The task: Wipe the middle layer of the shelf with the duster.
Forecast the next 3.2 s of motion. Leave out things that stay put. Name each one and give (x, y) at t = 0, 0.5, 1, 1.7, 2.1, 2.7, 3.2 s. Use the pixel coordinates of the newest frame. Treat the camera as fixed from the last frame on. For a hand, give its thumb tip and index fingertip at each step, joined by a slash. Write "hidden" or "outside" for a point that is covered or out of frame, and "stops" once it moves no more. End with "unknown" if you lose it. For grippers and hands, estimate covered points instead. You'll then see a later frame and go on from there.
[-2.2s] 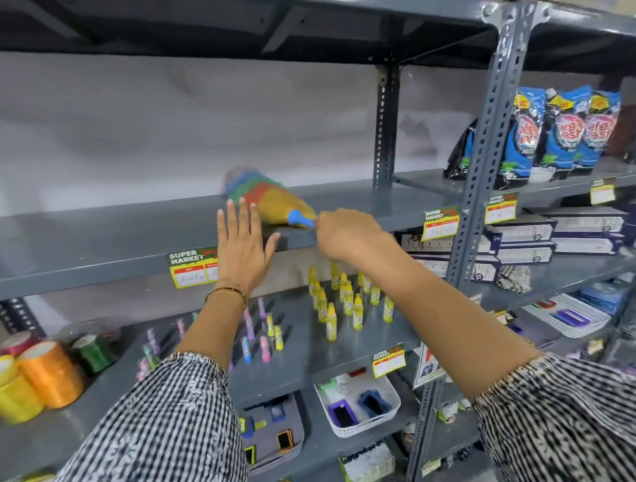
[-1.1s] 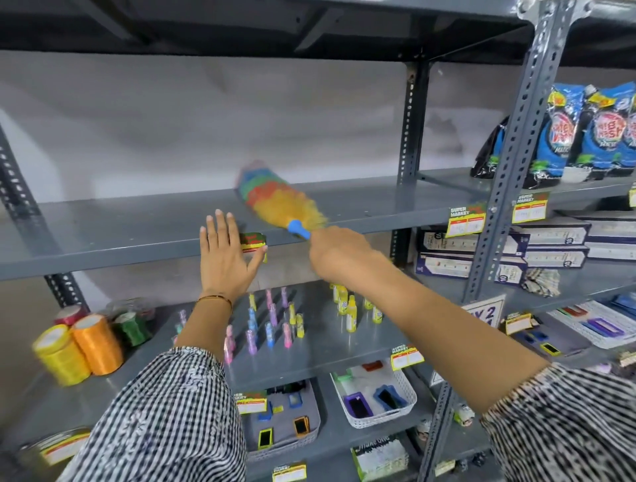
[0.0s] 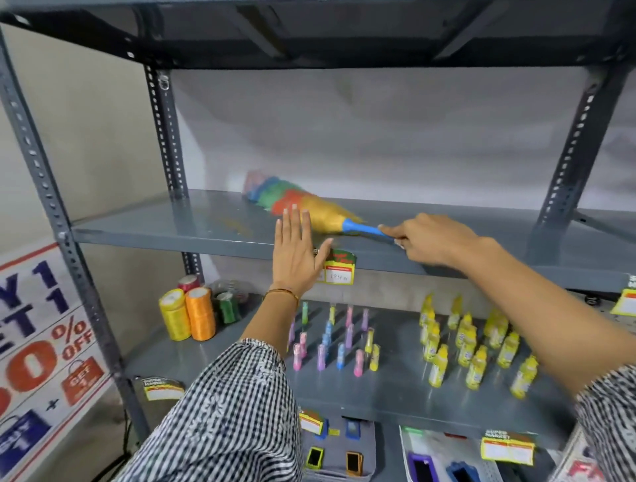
rainbow feather duster with blue handle: (318, 213) (287, 200) (269, 181) (254, 195) (234, 216) (218, 252) (195, 387)
left hand: (331, 237)/(304, 208) (307, 220)/(286, 192) (307, 221)/(291, 194) (308, 222)/(290, 193) (313, 229)/(285, 196) (302, 271)/(278, 242) (278, 347)/(258, 325)
right hand: (400, 235)/(375, 223) (356, 212)/(336, 206) (350, 190)/(331, 185) (322, 209)/(305, 205) (331, 228)/(310, 221) (340, 259)/(312, 253) (335, 325)/(290, 330)

